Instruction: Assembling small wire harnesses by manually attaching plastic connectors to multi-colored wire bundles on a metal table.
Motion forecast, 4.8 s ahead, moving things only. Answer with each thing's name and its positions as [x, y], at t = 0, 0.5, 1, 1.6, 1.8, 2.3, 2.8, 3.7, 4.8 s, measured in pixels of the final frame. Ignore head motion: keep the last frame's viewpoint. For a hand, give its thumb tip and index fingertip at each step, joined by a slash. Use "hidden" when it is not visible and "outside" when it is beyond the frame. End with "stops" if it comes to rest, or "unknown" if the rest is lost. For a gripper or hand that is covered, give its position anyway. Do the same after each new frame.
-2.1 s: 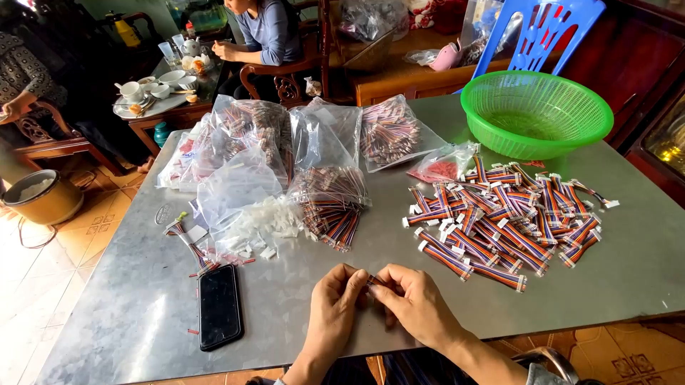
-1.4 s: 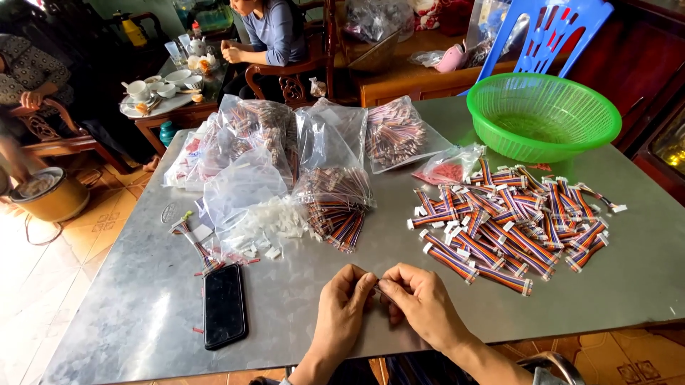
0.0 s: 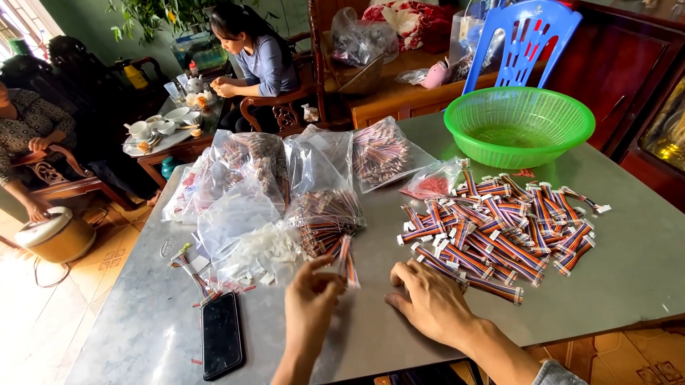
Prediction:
multi-colored wire bundle: [345, 257] [365, 282] [368, 282] [374, 292] [380, 299] [373, 328] [378, 337] [380, 298] [379, 296]
multi-colored wire bundle: [351, 267] [340, 283] [345, 277] stops
left hand: [338, 285]/[335, 259] [331, 306]/[329, 281] [365, 309]/[351, 279] [372, 316]/[358, 277] [380, 324]/[368, 282] [363, 302]/[364, 310] [367, 308]/[364, 315] [299, 263]/[273, 242] [332, 286]/[334, 286]
right hand: [389, 300]/[399, 286] [370, 292]/[374, 294] [363, 305]/[365, 311] [365, 300]/[367, 304] [373, 291]/[374, 293] [360, 312]/[366, 324] [362, 319]/[368, 329] [369, 293]/[373, 307] [368, 293]/[373, 309]

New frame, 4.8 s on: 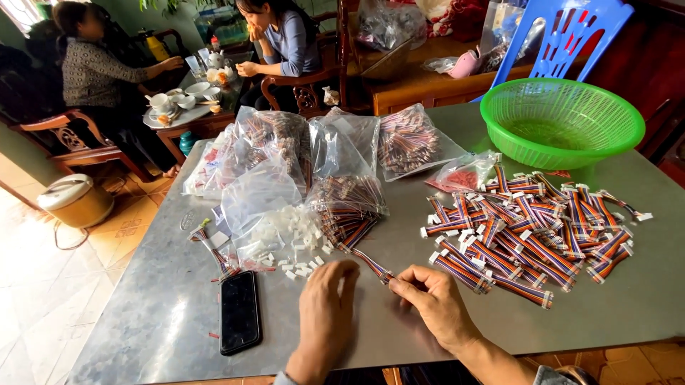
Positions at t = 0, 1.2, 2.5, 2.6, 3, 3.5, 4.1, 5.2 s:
multi-colored wire bundle: [402, 287] [389, 286] [396, 296] [396, 294] [395, 295] [394, 295] [394, 291] [388, 291]
small white plastic connector: hidden [376, 282] [386, 294] [386, 293] [385, 293] [384, 293] [383, 288] [403, 267]
left hand: [354, 272]/[356, 272] [370, 280]/[381, 275] [378, 295]/[388, 286] [380, 295]/[388, 285] [379, 295]/[389, 285] [380, 294]/[389, 285] [379, 283]/[384, 296] [373, 278]/[374, 296]
right hand: [391, 283]/[395, 299] [387, 289]/[387, 298] [392, 296]/[404, 313] [393, 294]/[400, 308] [391, 298]/[398, 309] [392, 296]/[397, 304] [387, 291]/[387, 301] [382, 292]/[389, 305]

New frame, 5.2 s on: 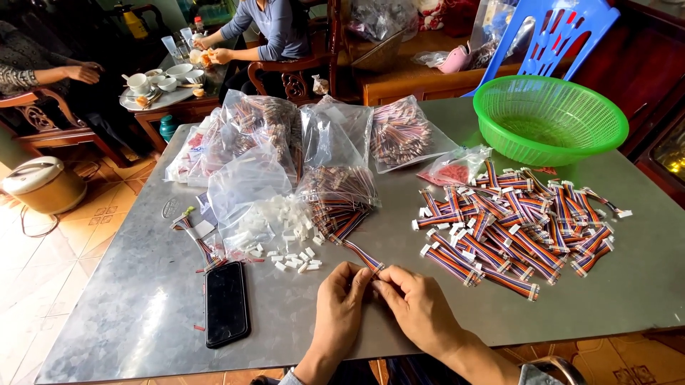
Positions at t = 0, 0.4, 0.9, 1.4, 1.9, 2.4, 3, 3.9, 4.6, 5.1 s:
multi-colored wire bundle: [382, 281] [420, 256] hidden hidden hidden hidden hidden hidden hidden hidden
multi-colored wire bundle: [363, 256] [362, 256] [364, 260] [388, 257] [390, 270] [389, 298] [398, 310] [391, 275] stops
small white plastic connector: hidden hidden hidden hidden hidden hidden hidden [314, 267] [369, 266] [373, 269]
left hand: [367, 269]/[368, 287] [386, 284]/[380, 247] [354, 286]/[354, 278] [380, 283]/[364, 259] [382, 294]/[371, 254] [379, 277]/[377, 267] [382, 278]/[379, 286] [320, 266]/[323, 260] [368, 266]/[374, 260] [368, 267]/[375, 262]
right hand: [377, 283]/[383, 295] [406, 259]/[411, 267] [399, 278]/[403, 270] [376, 279]/[376, 284] [381, 275]/[385, 284] [378, 284]/[383, 293] [381, 291]/[397, 306] [387, 275]/[385, 285] [391, 269]/[389, 278] [386, 274]/[384, 283]

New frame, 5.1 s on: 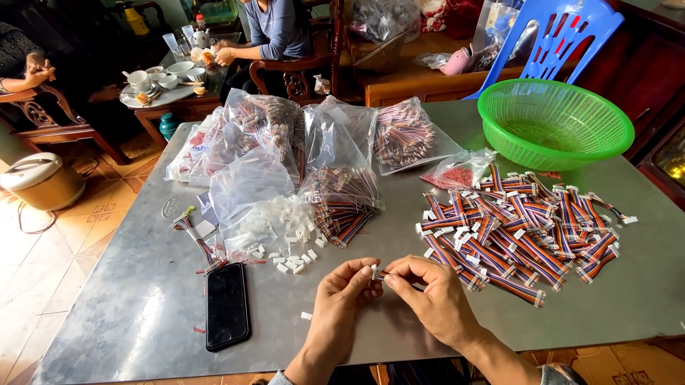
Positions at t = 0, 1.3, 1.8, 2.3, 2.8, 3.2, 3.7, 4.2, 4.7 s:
left hand: [370, 270]/[377, 264] [377, 284]/[385, 272] [375, 284]/[381, 274] [375, 285]/[385, 277] [374, 285]/[385, 275] [372, 284]/[382, 276] [374, 283]/[383, 277] [375, 274]/[381, 289] [375, 273]/[375, 292]
right hand: [388, 277]/[387, 286] [394, 282]/[398, 298] [390, 283]/[395, 292] [389, 282]/[397, 297] [390, 288]/[396, 299] [385, 290]/[390, 300] [389, 285]/[392, 294] [385, 284]/[386, 293] [381, 281]/[384, 294]

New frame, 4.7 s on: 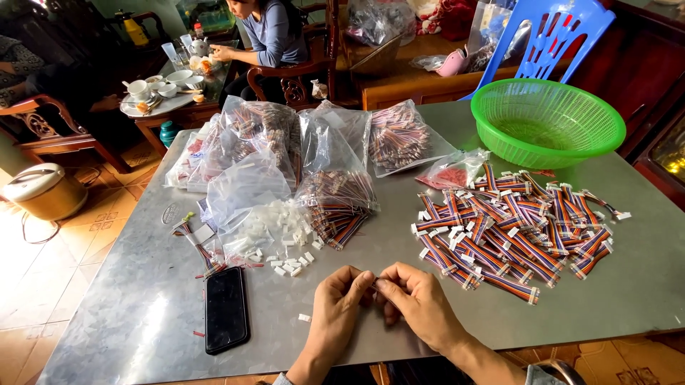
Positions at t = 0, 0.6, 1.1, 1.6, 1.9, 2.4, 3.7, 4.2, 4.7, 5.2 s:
multi-colored wire bundle: [382, 284] [380, 285] [425, 259] hidden hidden hidden hidden hidden hidden hidden
multi-colored wire bundle: hidden hidden hidden [352, 240] [359, 256] [372, 279] [389, 285] [385, 304] [384, 315] [388, 318]
multi-colored wire bundle: hidden hidden hidden [354, 234] [361, 250] [349, 234] [371, 239] stops
left hand: [370, 273]/[371, 292] [368, 272]/[365, 293] [351, 261]/[337, 252] [333, 243]/[331, 247] [343, 259]/[344, 239] [338, 258]/[348, 252] [383, 304]/[369, 257] [379, 284]/[378, 278] [377, 289]/[377, 292] [383, 291]/[376, 295]
right hand: [377, 281]/[379, 294] [373, 289]/[379, 302] [410, 262]/[415, 271] [396, 278]/[402, 273] [397, 278]/[401, 273] [394, 278]/[402, 273] [381, 283]/[386, 289] [377, 289]/[386, 300] [367, 298]/[375, 312] [370, 298]/[379, 310]

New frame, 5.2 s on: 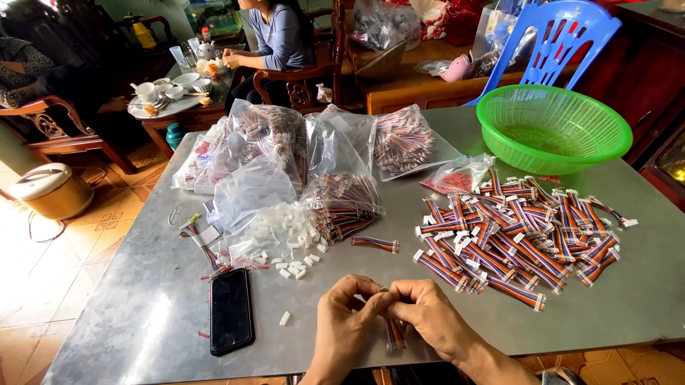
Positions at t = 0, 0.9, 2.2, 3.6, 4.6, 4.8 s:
multi-colored wire bundle: [394, 323] [398, 325] [386, 291] [394, 280] [392, 288] [395, 289]
small white plastic connector: [285, 319] [285, 319] [285, 319] [362, 274] [377, 284] [381, 286]
left hand: [389, 295]/[382, 300] [390, 294]/[386, 302] [374, 282]/[375, 291] [357, 272]/[367, 273] [371, 279]/[381, 275] [374, 280]/[384, 279]
right hand: [375, 302]/[384, 314] [380, 305]/[398, 315] [381, 292]/[384, 303] [391, 278]/[391, 290] [388, 288]/[392, 302] [390, 287]/[393, 306]

